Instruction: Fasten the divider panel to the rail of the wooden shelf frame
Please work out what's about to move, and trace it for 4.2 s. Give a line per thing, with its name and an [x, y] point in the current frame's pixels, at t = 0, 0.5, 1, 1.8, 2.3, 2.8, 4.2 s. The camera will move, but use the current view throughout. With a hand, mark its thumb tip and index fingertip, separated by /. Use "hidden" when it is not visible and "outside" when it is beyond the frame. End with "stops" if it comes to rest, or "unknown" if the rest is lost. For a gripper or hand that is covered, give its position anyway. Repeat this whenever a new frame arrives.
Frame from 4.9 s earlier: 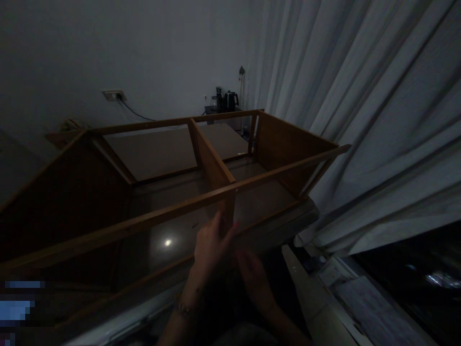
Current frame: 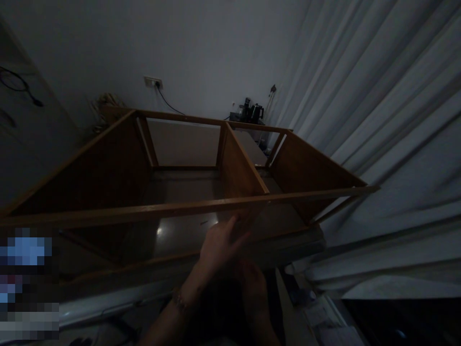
right hand: [245, 262]/[240, 265] [242, 262]/[237, 255] [243, 272]/[241, 265] [247, 267]/[241, 260] [245, 266]/[241, 259] [242, 268]/[233, 262] [247, 270]/[241, 266]

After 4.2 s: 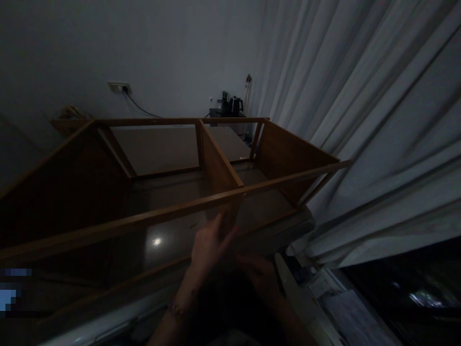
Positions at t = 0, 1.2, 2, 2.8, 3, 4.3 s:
right hand: [241, 263]/[235, 260] [237, 263]/[229, 262] [234, 266]/[228, 263] [237, 258]/[238, 252] [241, 255]/[238, 253] [235, 262]/[227, 266]

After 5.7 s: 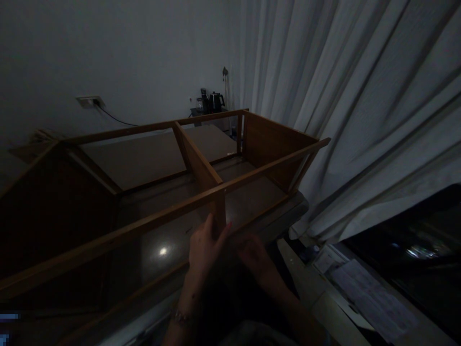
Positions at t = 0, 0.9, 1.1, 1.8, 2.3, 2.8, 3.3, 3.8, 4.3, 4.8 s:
right hand: [238, 252]/[239, 243] [237, 255]/[231, 256] [240, 252]/[231, 257] [235, 265]/[229, 264] [241, 259]/[232, 253] [237, 255]/[235, 251] [241, 253]/[239, 249] [240, 261]/[232, 260] [237, 255]/[243, 260] [237, 257]/[234, 249]

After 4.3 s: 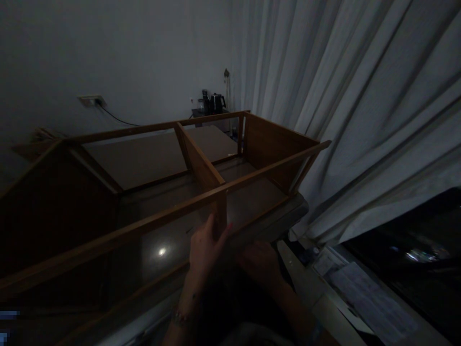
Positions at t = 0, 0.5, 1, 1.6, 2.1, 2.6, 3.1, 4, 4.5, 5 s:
right hand: [237, 256]/[243, 261] [237, 258]/[234, 250] [239, 266]/[227, 262] [232, 260]/[230, 264] [243, 249]/[237, 246] [233, 258]/[236, 259] [233, 254]/[235, 270] [233, 259]/[230, 256] [230, 267]/[225, 263] [229, 263]/[226, 262]

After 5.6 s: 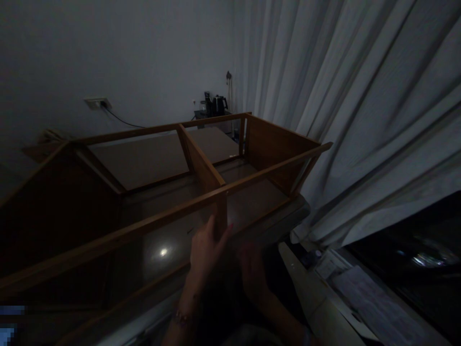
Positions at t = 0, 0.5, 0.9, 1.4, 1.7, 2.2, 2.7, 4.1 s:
right hand: [246, 253]/[241, 249] [234, 263]/[232, 258] [234, 259]/[237, 265] [233, 262]/[241, 263] [238, 254]/[239, 262] [240, 254]/[238, 253] [232, 265]/[229, 261] [229, 264]/[224, 261]

